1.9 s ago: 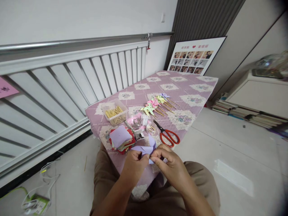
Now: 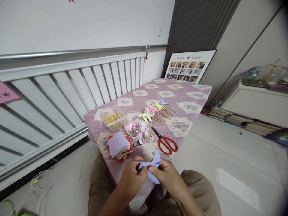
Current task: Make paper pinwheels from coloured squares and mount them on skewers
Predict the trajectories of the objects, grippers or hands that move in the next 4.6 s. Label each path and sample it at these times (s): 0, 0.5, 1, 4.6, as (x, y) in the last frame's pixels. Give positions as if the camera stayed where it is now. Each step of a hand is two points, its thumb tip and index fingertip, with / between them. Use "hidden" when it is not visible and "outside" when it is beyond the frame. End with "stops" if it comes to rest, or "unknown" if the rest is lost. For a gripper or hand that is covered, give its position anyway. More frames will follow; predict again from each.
purple paper pinwheel: (152, 166) (150, 169) (148, 168) (126, 154)
left hand: (144, 168)/(146, 171) (142, 171)/(145, 173) (144, 170)/(147, 170) (126, 155)/(123, 154)
right hand: (148, 167)/(147, 166) (147, 171)/(145, 170) (147, 169)/(144, 169) (147, 146)/(150, 142)

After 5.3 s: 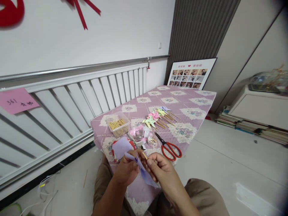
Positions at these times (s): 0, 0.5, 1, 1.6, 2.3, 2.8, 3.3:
purple paper pinwheel: (140, 166) (130, 166) (129, 166) (129, 169) (128, 168) (131, 166) (138, 155)
wooden skewer: (149, 162) (139, 166) (138, 168) (137, 170) (136, 169) (137, 167) hidden
left hand: (138, 162)/(138, 162) (130, 164)/(129, 166) (130, 164)/(128, 168) (128, 163)/(127, 167) (127, 160)/(126, 167) (129, 161)/(128, 164) (136, 154)/(134, 153)
right hand: (147, 158)/(148, 164) (136, 166)/(141, 171) (136, 168)/(139, 172) (136, 169)/(137, 173) (134, 168)/(136, 173) (136, 165)/(137, 171) (137, 159)/(139, 162)

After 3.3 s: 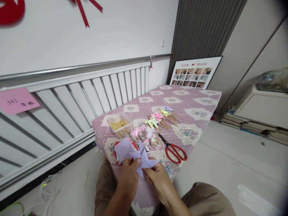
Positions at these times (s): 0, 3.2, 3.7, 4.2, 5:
purple paper pinwheel: (143, 160) hidden (165, 117) stops

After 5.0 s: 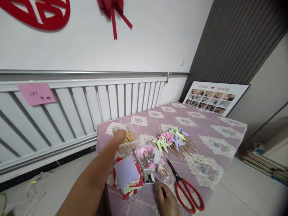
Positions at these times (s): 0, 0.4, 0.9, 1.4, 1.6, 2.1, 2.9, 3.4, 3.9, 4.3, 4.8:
wooden skewer: hidden (133, 146) (153, 183) (157, 188) (157, 186) (158, 186) (143, 161) hidden hidden hidden hidden
right hand: (157, 186)/(155, 185) (158, 186)/(155, 186) (155, 190)/(153, 188) (163, 193)/(159, 193) (166, 192)/(163, 198) (169, 192)/(165, 199) (166, 191)/(163, 188) (161, 189)/(159, 188) stops

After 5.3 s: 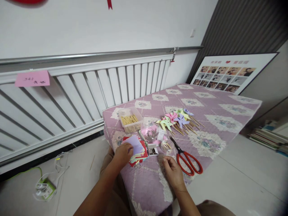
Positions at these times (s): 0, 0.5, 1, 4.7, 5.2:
purple paper square: (134, 145) (134, 146) (146, 154) (145, 159) (146, 160)
red-handled scissors: (184, 157) (184, 157) (184, 157) (159, 210) (160, 210)
left hand: (132, 150)/(134, 149) (125, 141)/(128, 139) (135, 160)/(141, 156) (141, 158)/(143, 158) (142, 160)/(144, 161)
right hand: (163, 159)/(162, 159) (164, 159)/(162, 159) (167, 159)/(161, 160) outside/(151, 203) unknown

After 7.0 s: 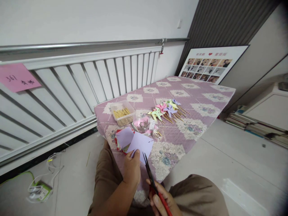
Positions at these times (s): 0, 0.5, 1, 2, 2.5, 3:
purple paper square: (140, 147) (142, 147) (142, 147) (141, 148) (141, 149) (134, 147)
red-handled scissors: (153, 185) (154, 185) (153, 184) (153, 185) (152, 184) (164, 181)
left hand: (138, 150)/(138, 152) (139, 150)/(138, 151) (140, 150)/(138, 150) (140, 151)/(138, 150) (141, 150)/(138, 150) (133, 147)/(130, 147)
right hand: (154, 195)/(146, 180) (152, 195)/(145, 180) (151, 194)/(145, 180) (150, 194)/(145, 181) (151, 194)/(145, 181) (167, 192)/(156, 176)

